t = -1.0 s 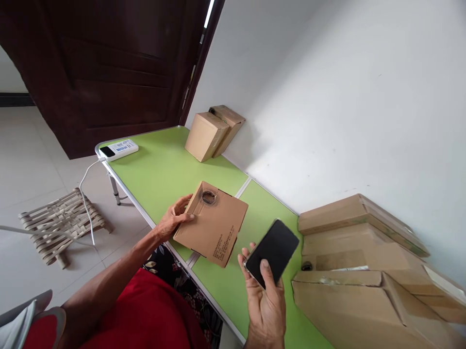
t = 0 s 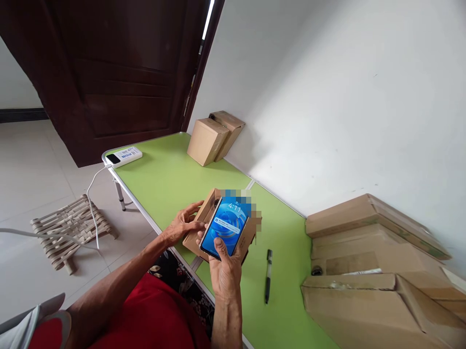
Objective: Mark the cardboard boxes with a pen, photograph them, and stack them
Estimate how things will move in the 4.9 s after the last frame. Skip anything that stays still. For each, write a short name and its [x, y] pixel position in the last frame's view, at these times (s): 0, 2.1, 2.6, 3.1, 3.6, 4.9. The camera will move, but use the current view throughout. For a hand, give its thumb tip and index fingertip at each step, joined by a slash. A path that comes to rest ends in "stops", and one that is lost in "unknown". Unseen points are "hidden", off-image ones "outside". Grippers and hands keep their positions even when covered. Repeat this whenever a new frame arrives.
small cardboard box with printed text and white label: [210, 215] [206, 190] [205, 182] [200, 158] [199, 151] [198, 147]
cardboard box with torn corner: [368, 314] [368, 314] hidden hidden hidden outside
black smartphone: [226, 227] [252, 260] stops
left hand: [205, 225]/[207, 203] [199, 213]/[193, 186] [205, 221]/[185, 176] [202, 185]/[184, 166] [204, 173]/[186, 159] [365, 286]/[340, 251]

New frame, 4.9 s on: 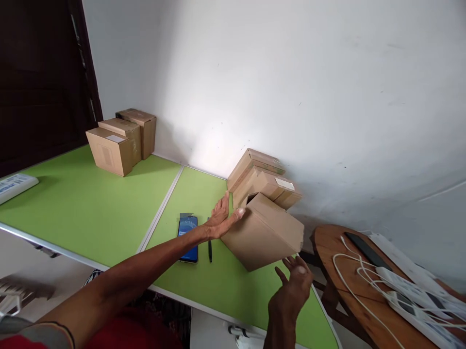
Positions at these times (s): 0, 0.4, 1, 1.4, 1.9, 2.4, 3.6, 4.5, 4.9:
cardboard box with torn corner: [262, 233] [272, 237] [160, 237] [102, 208] [100, 208] [85, 220] [113, 224] [108, 220] [98, 220]
black and clear pen: [210, 248] [210, 248] [210, 248] [210, 248] [210, 248] [210, 248] [210, 248] [227, 230] [178, 214]
left hand: [243, 212]/[234, 196] [254, 222]/[251, 206] [164, 237]/[194, 180] [136, 214]/[143, 178] [125, 190]/[132, 178] [139, 196]/[141, 181] [156, 192]/[156, 189] [151, 196]/[152, 185] [153, 199]/[152, 186]
right hand: [298, 265]/[297, 254] [264, 250]/[268, 242] [239, 234]/[216, 224] [199, 225]/[172, 223] [139, 234]/[162, 214] [155, 202]/[161, 204] [166, 194]/[159, 207] [207, 219]/[212, 220] [170, 194]/[173, 197]

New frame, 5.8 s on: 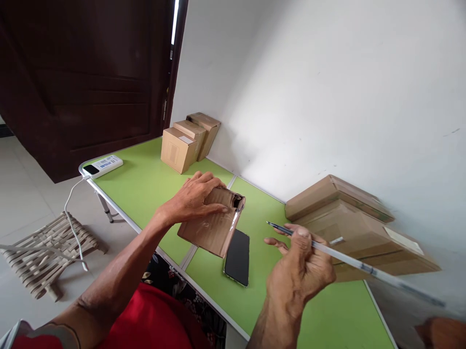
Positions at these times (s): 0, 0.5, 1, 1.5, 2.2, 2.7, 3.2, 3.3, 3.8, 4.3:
cardboard box with torn corner: [212, 222] [214, 221] [214, 223] [212, 222] [203, 221] [211, 226] [212, 226] [211, 231] [206, 236] [203, 199]
black smartphone: [237, 257] [237, 257] [243, 254] [249, 268] [238, 235] [274, 256] [249, 263] [249, 264] [256, 268] [256, 268]
black and clear pen: [353, 263] [273, 264] [272, 273] stops
left hand: [230, 208]/[226, 193] [230, 218]/[226, 192] [231, 218]/[226, 192] [230, 221]/[225, 192] [223, 215]/[223, 195] [230, 224]/[225, 196] [230, 224]/[225, 195] [231, 230]/[225, 199] [207, 248]/[196, 205] [204, 241]/[220, 213]
right hand: [301, 227]/[290, 227] [275, 276]/[272, 283] [225, 256]/[247, 262] [254, 277]/[251, 268] [231, 250]/[237, 223] [275, 254]/[263, 247] [249, 261]/[248, 271] [253, 266]/[254, 275] [233, 238]/[219, 237] unknown

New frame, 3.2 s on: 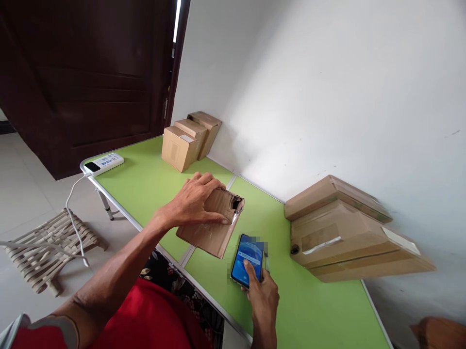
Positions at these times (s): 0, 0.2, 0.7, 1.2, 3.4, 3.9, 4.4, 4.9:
cardboard box with torn corner: [211, 223] [211, 229] [206, 233] [203, 197] [171, 153] stops
long taped cardboard box with circled hole and label: [353, 245] [353, 245] [353, 245] [353, 245] [353, 245] [386, 291] [417, 280] [293, 217]
left hand: [229, 222]/[225, 194] [230, 228]/[225, 198] [206, 246]/[196, 203] [203, 239]/[220, 211] [219, 210]/[198, 180] [355, 263]/[326, 234] [336, 267]/[326, 218] [254, 205]/[256, 190]
right hand: [248, 259]/[246, 269] [251, 264]/[252, 274] [231, 236]/[218, 235] unknown

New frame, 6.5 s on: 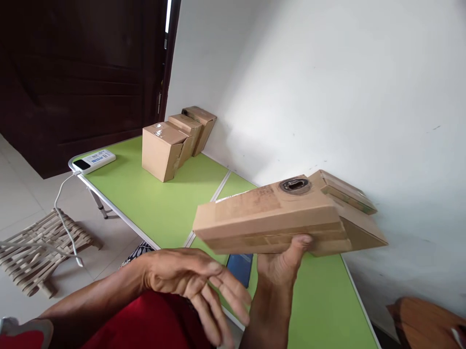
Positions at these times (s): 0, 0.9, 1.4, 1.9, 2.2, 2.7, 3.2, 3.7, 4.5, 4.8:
long taped cardboard box with circled hole and label: [269, 219] [214, 241] [215, 244] [206, 239] [209, 239] [207, 238] [207, 238] [206, 237] [202, 234] [201, 224]
black smartphone: [240, 269] [240, 269] [240, 269] [240, 269] [240, 269] [240, 269] [240, 269] [240, 269] [240, 269] [241, 252]
black and clear pen: [265, 268] [265, 268] [264, 263] [262, 258] [287, 260] [283, 248] [281, 248] [300, 235] [274, 265] [272, 262]
left hand: [223, 257]/[249, 289] [226, 228]/[212, 181] [235, 222]/[219, 179] [218, 216]/[205, 173] [220, 228]/[204, 174] [217, 228]/[204, 176] [217, 228]/[204, 177] [217, 229]/[205, 177] [204, 224]/[191, 180] [201, 205]/[194, 180]
right hand: [308, 235]/[289, 210] [235, 211]/[233, 200] [238, 215]/[235, 217] [263, 261]/[269, 271] [277, 261]/[281, 270] [246, 216]/[244, 215] [240, 220]/[240, 216] [260, 204]/[257, 207] [271, 273]/[270, 280] [234, 256]/[250, 268]

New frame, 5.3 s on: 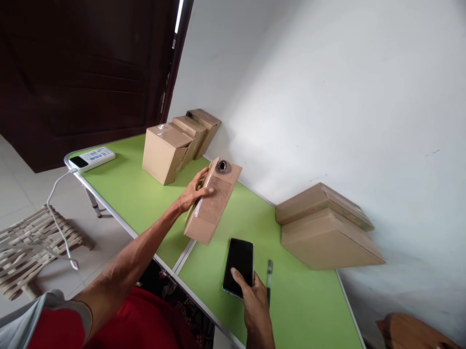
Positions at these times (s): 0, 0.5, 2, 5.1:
long taped cardboard box with circled hole and label: [213, 200] [230, 223] [228, 224] [155, 153]
black smartphone: [239, 267] [276, 242] [255, 267] [258, 274]
left hand: [212, 190]/[208, 168] [230, 232]/[223, 196] [225, 231]/[215, 195] [285, 232]/[265, 197]
right hand: [233, 264]/[235, 264] [264, 246]/[254, 228] [254, 260]/[252, 268] [378, 267]/[368, 266]

